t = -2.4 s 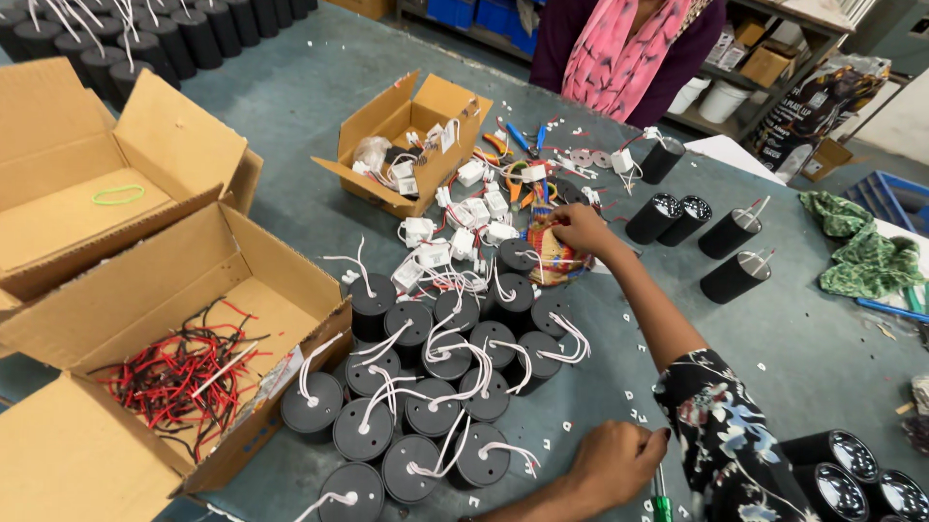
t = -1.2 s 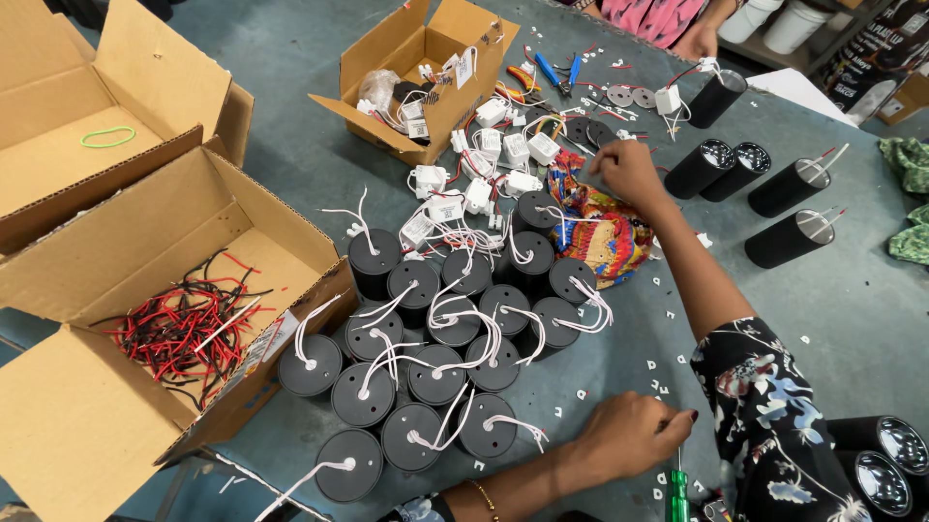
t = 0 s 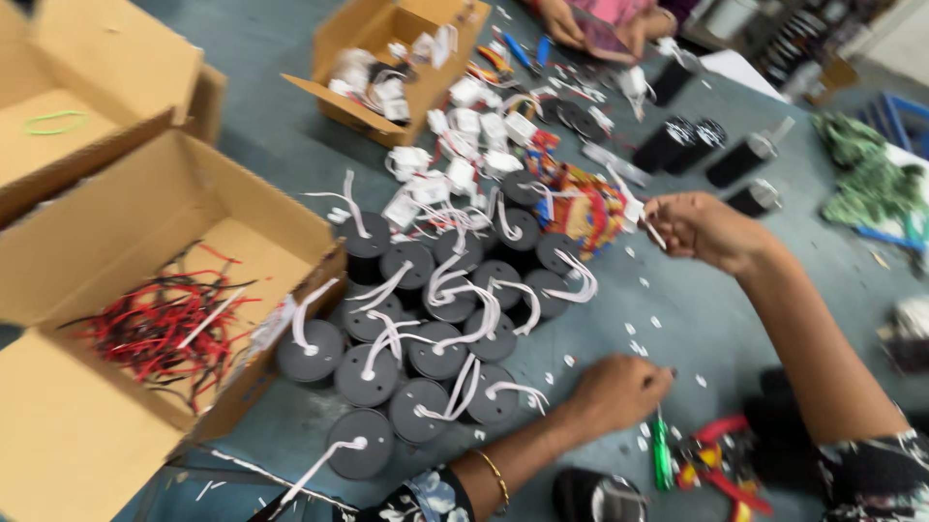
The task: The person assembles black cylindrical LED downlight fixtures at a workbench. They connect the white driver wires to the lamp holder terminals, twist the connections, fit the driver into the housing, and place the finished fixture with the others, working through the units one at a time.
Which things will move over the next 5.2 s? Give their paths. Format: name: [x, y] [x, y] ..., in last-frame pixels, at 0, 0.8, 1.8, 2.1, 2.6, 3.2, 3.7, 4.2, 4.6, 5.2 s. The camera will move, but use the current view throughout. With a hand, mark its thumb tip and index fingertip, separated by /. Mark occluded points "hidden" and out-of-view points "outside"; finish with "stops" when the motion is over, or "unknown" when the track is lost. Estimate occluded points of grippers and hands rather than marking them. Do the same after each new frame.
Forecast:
black cylindrical light housing with wires: [598, 497] [598, 497] [638, 497] [661, 511] [668, 504] [669, 504] [668, 503] [666, 507] [662, 509] [659, 504]
thin white wire sleeve: [655, 235] [685, 389] outside outside outside outside outside outside [824, 521] outside
left hand: [674, 373]/[649, 393] [693, 389]/[682, 398] [684, 472]/[691, 479] [708, 500]/[716, 495] [720, 494]/[732, 493] [721, 493]/[730, 494] [721, 498]/[732, 493] [707, 517]/[735, 500] [701, 501]/[712, 495] [697, 510]/[720, 504]
right hand: [651, 213]/[639, 218] [692, 425]/[682, 424] [714, 493]/[705, 480] [740, 502]/[734, 489] [810, 517]/[810, 501] [802, 521]/[807, 509] [784, 519]/[787, 512] [777, 521]/[775, 503] [769, 516]/[767, 510] outside/[772, 511]

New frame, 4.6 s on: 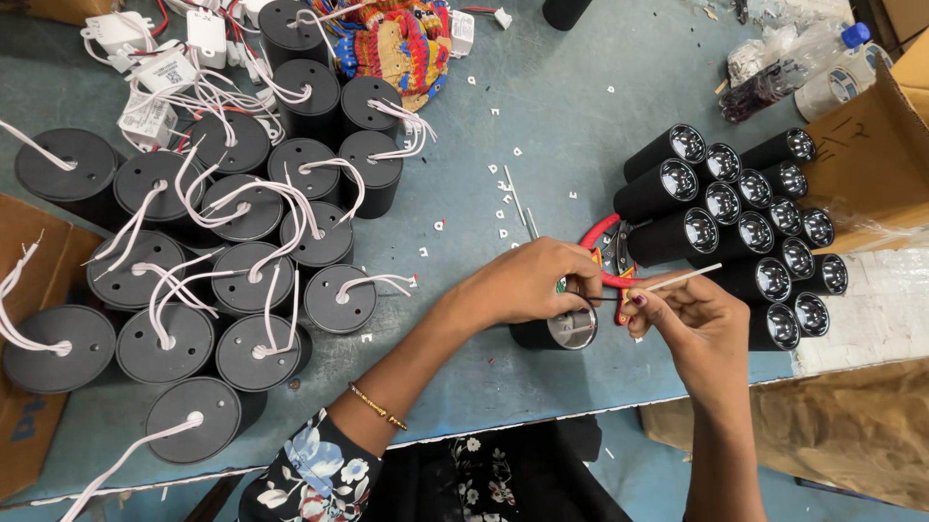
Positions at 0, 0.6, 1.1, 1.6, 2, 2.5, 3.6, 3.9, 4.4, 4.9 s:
thin white wire sleeve: [679, 280] [684, 293] [662, 288] [671, 283] [670, 312] [655, 296] [642, 305] [636, 299] [623, 304] [624, 302]
left hand: [579, 309]/[587, 299] [577, 318]/[595, 304] [579, 316]/[593, 308] [578, 319]/[591, 312] [577, 317]/[589, 309] [578, 318]/[588, 310] [554, 310]/[560, 306] [552, 304]/[555, 301] [551, 306]/[547, 304] [562, 309]/[558, 300]
right hand: [636, 296]/[635, 291] [647, 303]/[638, 291] [636, 317]/[628, 310] [636, 301]/[629, 303] [631, 315]/[626, 292] [613, 307]/[618, 304] [620, 311]/[612, 296] [605, 305]/[613, 310] [608, 316]/[601, 296] [590, 302]/[604, 318]

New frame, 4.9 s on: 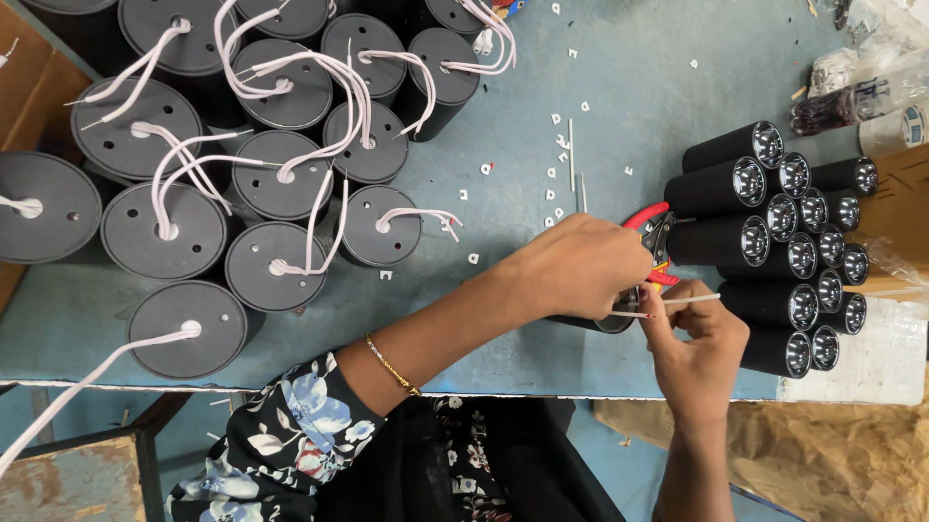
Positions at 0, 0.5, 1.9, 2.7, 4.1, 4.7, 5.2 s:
black cylindrical light housing with wires: [598, 319] [597, 318] [608, 317] [604, 317] [595, 315] [588, 303] [585, 299]
thin white wire sleeve: [682, 300] [690, 310] [664, 306] [653, 308] [653, 299] [651, 292] [637, 286]
left hand: [611, 292]/[609, 282] [604, 286]/[603, 280] [610, 290]/[612, 285] [611, 291]/[619, 281] [612, 296]/[605, 288] [606, 284]/[605, 279] [622, 263]/[619, 257]
right hand: [643, 292]/[654, 311] [670, 313]/[675, 299] [659, 316]/[661, 298] [669, 316]/[665, 298] [647, 307]/[646, 288] [641, 301]/[637, 286] [618, 289]/[631, 293]

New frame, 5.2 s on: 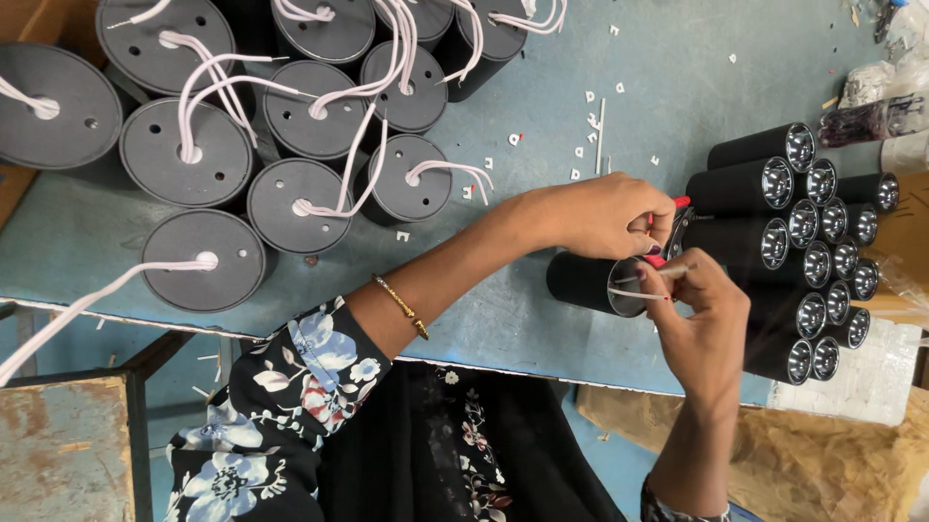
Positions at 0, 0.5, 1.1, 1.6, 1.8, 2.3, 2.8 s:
black cylindrical light housing with wires: [597, 284] [598, 284] [597, 282] [585, 245] stops
thin white wire sleeve: [656, 274] [660, 283] [645, 284] [622, 245] [622, 245] [630, 242] [630, 242]
small white LED driver: hidden hidden hidden outside outside [681, 31] [678, 147]
left hand: [647, 248]/[643, 242] [646, 259]/[642, 248] [628, 270]/[647, 264] [651, 233]/[647, 225] [692, 229]/[656, 222] [703, 175]/[647, 202] [709, 113]/[680, 147]
right hand: [640, 273]/[653, 279] [649, 277]/[657, 287] [698, 267]/[701, 284] outside outside [665, 53]/[670, 46] [694, 176]/[684, 153]

